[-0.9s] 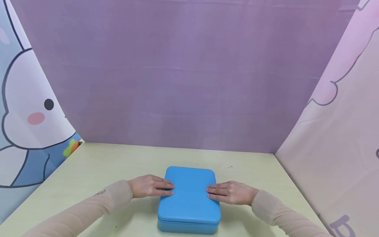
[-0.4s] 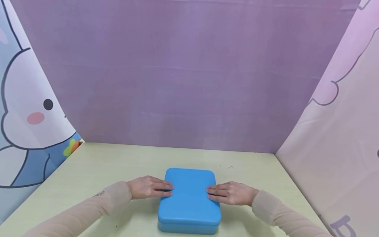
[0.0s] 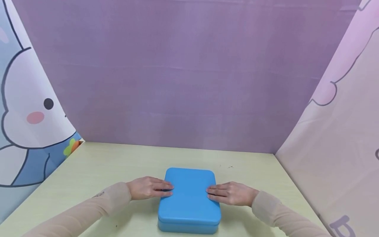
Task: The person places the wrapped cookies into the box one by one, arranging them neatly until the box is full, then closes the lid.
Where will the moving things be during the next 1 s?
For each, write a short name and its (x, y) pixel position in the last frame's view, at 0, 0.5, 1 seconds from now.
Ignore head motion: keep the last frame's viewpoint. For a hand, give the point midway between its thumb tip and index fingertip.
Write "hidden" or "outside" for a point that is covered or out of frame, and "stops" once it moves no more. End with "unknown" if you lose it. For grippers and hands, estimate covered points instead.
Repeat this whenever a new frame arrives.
left hand: (167, 193) (169, 166) (168, 168)
right hand: (212, 197) (212, 197) (212, 171)

